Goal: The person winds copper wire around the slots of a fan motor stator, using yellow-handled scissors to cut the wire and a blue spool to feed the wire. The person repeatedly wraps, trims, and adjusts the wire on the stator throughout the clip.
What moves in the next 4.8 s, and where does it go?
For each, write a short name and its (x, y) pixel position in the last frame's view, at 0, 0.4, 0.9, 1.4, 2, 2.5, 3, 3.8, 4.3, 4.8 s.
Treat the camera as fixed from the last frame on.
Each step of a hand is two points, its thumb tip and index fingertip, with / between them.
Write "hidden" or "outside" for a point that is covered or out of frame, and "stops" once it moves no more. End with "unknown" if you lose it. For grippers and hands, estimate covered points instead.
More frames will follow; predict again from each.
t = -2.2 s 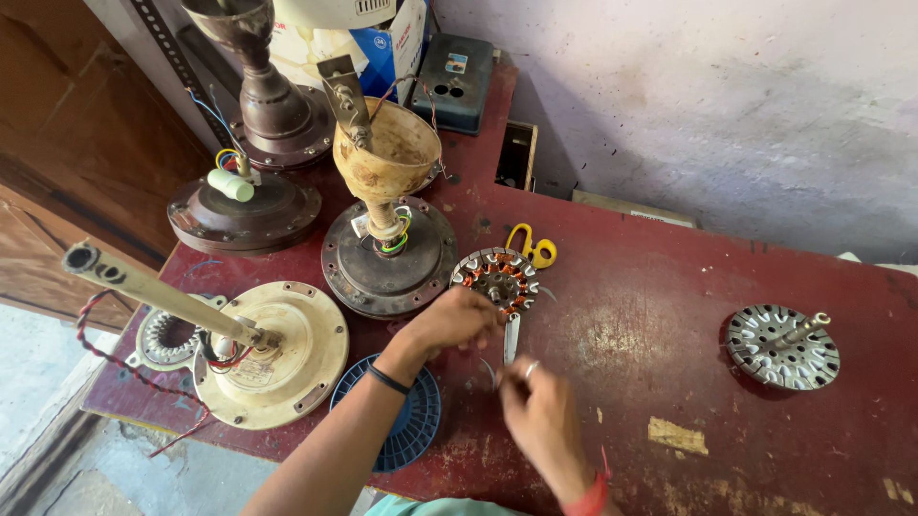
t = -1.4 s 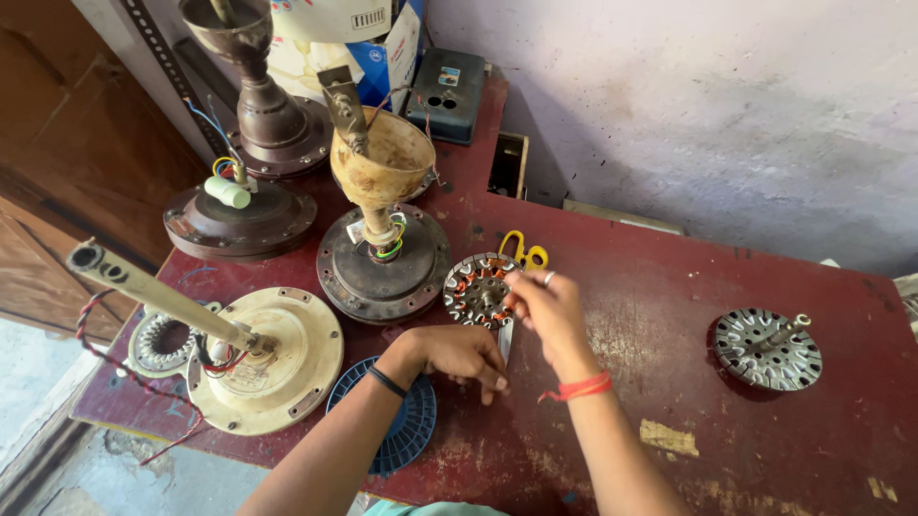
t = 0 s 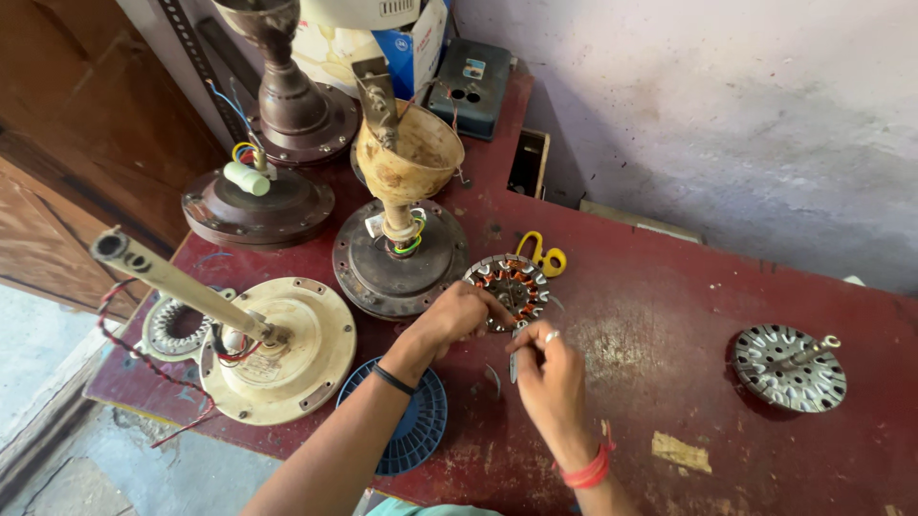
blue spool of copper wire: (397, 419) (397, 419) (397, 419) (397, 419) (397, 419) (397, 419) (397, 419) (392, 412) (432, 357) (465, 298)
thin copper wire strand: (515, 334) (512, 339) (530, 324) (525, 374) (551, 366) (544, 382) (545, 398) (545, 398) hidden hidden
left hand: (481, 317)/(508, 318) (520, 280)/(528, 290) (516, 318)/(520, 320) (515, 386)/(511, 383) (498, 306)/(501, 297) (506, 273)/(510, 254) (498, 260)/(507, 240) (418, 466)/(398, 395) (411, 333)/(395, 293) (442, 289)/(408, 255)
right hand: (523, 348)/(515, 350) (522, 363)/(510, 368) (559, 318)/(548, 324) (536, 361)/(531, 363) (571, 401)/(572, 385) (524, 352)/(567, 285) (533, 336)/(560, 277) (434, 506)/(447, 476) (535, 395)/(531, 312) (440, 411)/(427, 401)

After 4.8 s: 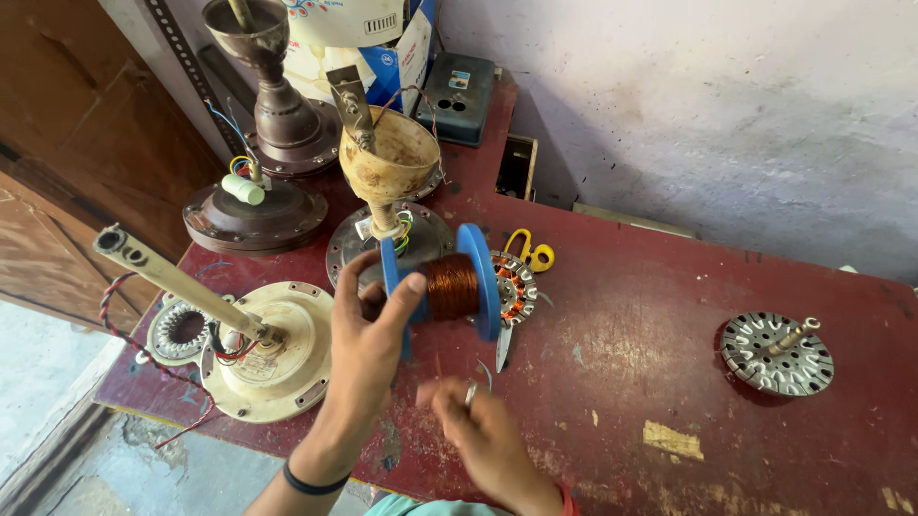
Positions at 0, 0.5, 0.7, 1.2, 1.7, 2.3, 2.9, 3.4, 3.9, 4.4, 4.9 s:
blue spool of copper wire: (445, 288) (462, 293) (444, 365) (407, 290) (367, 401) (393, 429) stops
thin copper wire strand: hidden hidden hidden hidden (464, 334) (506, 256) (466, 253) (480, 300) (467, 324) (499, 319) (501, 308)
left hand: (417, 276)/(388, 248) (457, 321)/(421, 239) (428, 355)/(431, 283) (403, 320)/(342, 257) (387, 429)/(387, 344) (457, 363)/(436, 332) (447, 257)/(462, 261) (486, 258)/(496, 259) (488, 247)/(501, 242) (480, 327)/(489, 336) (487, 331)/(494, 338)
right hand: (424, 398)/(414, 391) (436, 395)/(436, 389) (496, 327)/(484, 320) (450, 348)/(447, 331) (496, 284)/(504, 293) (515, 247)/(515, 254) (473, 241)/(475, 246) (479, 332)/(479, 330) (457, 348)/(457, 350) (510, 315)/(502, 321) (509, 304)/(503, 304)

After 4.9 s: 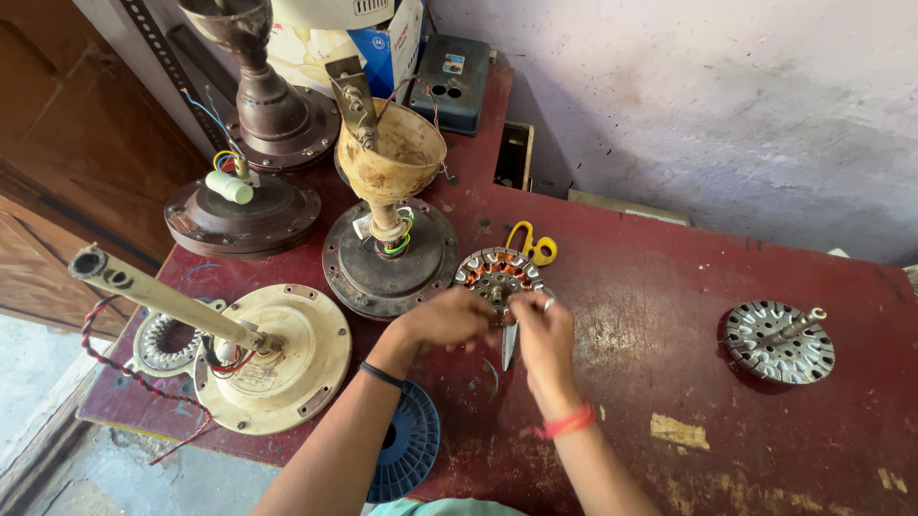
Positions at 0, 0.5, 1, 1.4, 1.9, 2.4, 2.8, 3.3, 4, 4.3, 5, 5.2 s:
thin copper wire strand: (503, 307) (510, 329) (495, 363) (513, 332) (500, 362) (513, 341) (512, 321) (510, 272) (491, 337) (515, 310) (504, 343) (510, 329)
left hand: (492, 332)/(498, 338) (505, 337)/(510, 341) (495, 345)/(503, 337) (498, 356)/(508, 359) (504, 311)/(505, 320) (507, 386)/(507, 396) (507, 388)/(510, 397) (516, 350)/(531, 354) (505, 289)/(511, 293) (505, 344)/(515, 343) (509, 318)/(516, 317) (500, 379)/(508, 380)
right hand: (514, 304)/(506, 304) (522, 326)/(515, 330) (501, 385)/(495, 380) (525, 327)/(517, 329) (493, 401)/(492, 393) (524, 302)/(515, 306) (520, 258)/(517, 264) (504, 221)/(509, 222) (480, 371)/(479, 366) (521, 286)/(515, 288) (500, 378)/(497, 369) (517, 295)/(513, 287)

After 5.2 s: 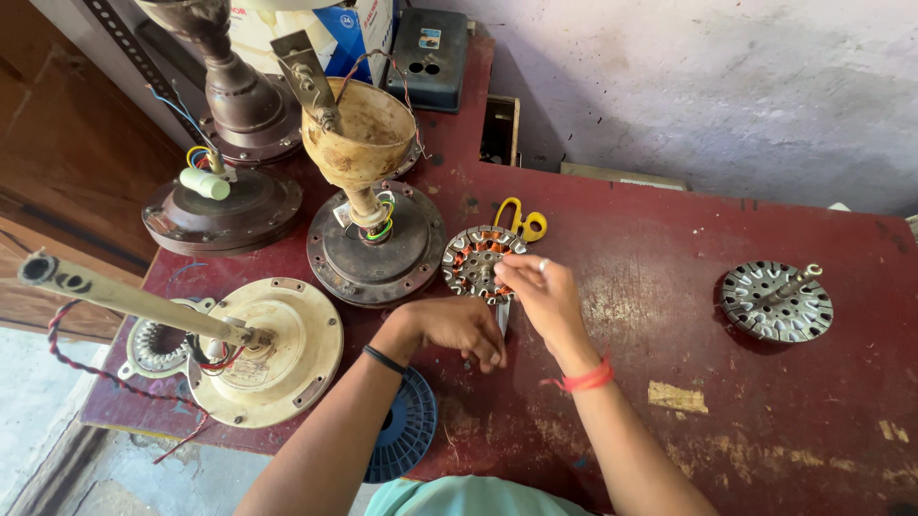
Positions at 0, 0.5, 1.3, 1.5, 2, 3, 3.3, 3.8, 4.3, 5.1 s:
blue spool of copper wire: (396, 424) (396, 424) (386, 416) (381, 414) (429, 319) (426, 289) (421, 279) (415, 236) (416, 241) (388, 388)
thin copper wire strand: (499, 308) (483, 370) hidden hidden hidden hidden hidden (496, 264) (493, 223) (476, 305)
left hand: (492, 359)/(501, 360) (477, 294)/(490, 302) (398, 460)/(394, 389) (389, 488)/(401, 373) (424, 394)/(398, 273) (463, 329)/(380, 258) (453, 301)/(367, 239) (460, 237)/(366, 184) (462, 241)/(376, 187) (449, 385)/(385, 319)
right hand: (503, 273)/(500, 265) (487, 435)/(484, 430) (456, 431)/(463, 396) (451, 434)/(453, 430) (445, 432)/(447, 428) (462, 333)/(470, 327) (458, 322)/(472, 317) (505, 270)/(515, 255) (501, 204)/(504, 206) (482, 312)/(478, 301)

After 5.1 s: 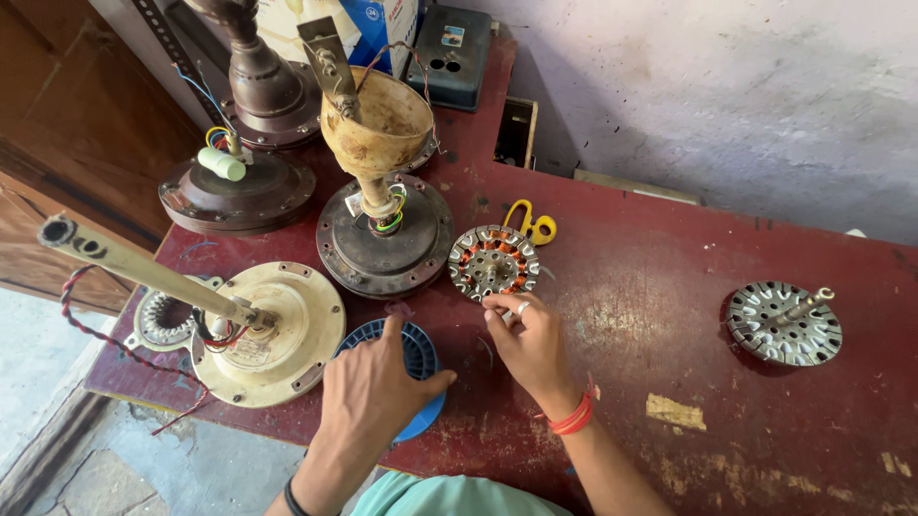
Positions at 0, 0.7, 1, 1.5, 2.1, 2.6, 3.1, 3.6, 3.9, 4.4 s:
thin copper wire strand: (483, 304) (462, 320) (508, 289) (501, 259) (511, 225) (502, 226) (483, 238) (479, 236) (467, 224) (494, 245)
left hand: (452, 381)/(392, 311) (511, 264)/(476, 267) (504, 270)/(500, 268) (493, 289)/(505, 289) (501, 232)/(502, 227) (494, 209)/(490, 212) (468, 215)/(460, 221) (469, 237)/(472, 229) (454, 218)/(468, 209) (462, 264)/(479, 256)
right hand: (488, 311)/(485, 300) (443, 368)/(427, 355) (519, 295)/(510, 291) (503, 243)/(502, 240) (523, 215)/(522, 216) (515, 248)/(523, 226) (515, 259)/(521, 223) (518, 257)/(524, 223) (513, 260)/(521, 223) (520, 251)/(520, 237)

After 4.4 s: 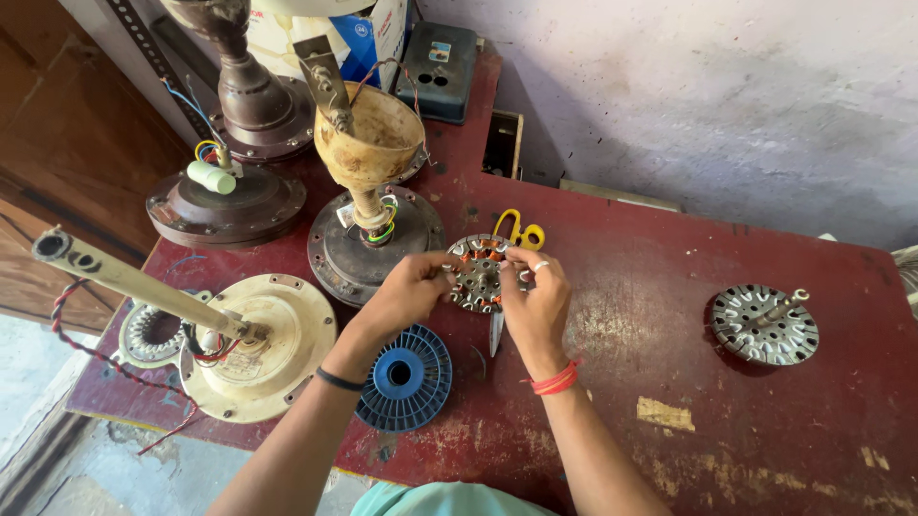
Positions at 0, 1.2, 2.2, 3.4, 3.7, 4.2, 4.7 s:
thin copper wire strand: (483, 259) (481, 310) (474, 335) (497, 317) (496, 311) (485, 355) (496, 305)
left hand: (453, 278)/(469, 271) (490, 261)/(500, 273) (482, 279)/(488, 293) (490, 311)/(498, 316) (488, 345)/(492, 352) (492, 311)/(490, 324) (499, 331)/(504, 339)
right hand: (509, 265)/(509, 251) (467, 356)/(461, 352) (470, 381)/(461, 384) (490, 332)/(476, 317) (503, 278)/(495, 275) (480, 399)/(477, 397) (497, 277)/(494, 281)

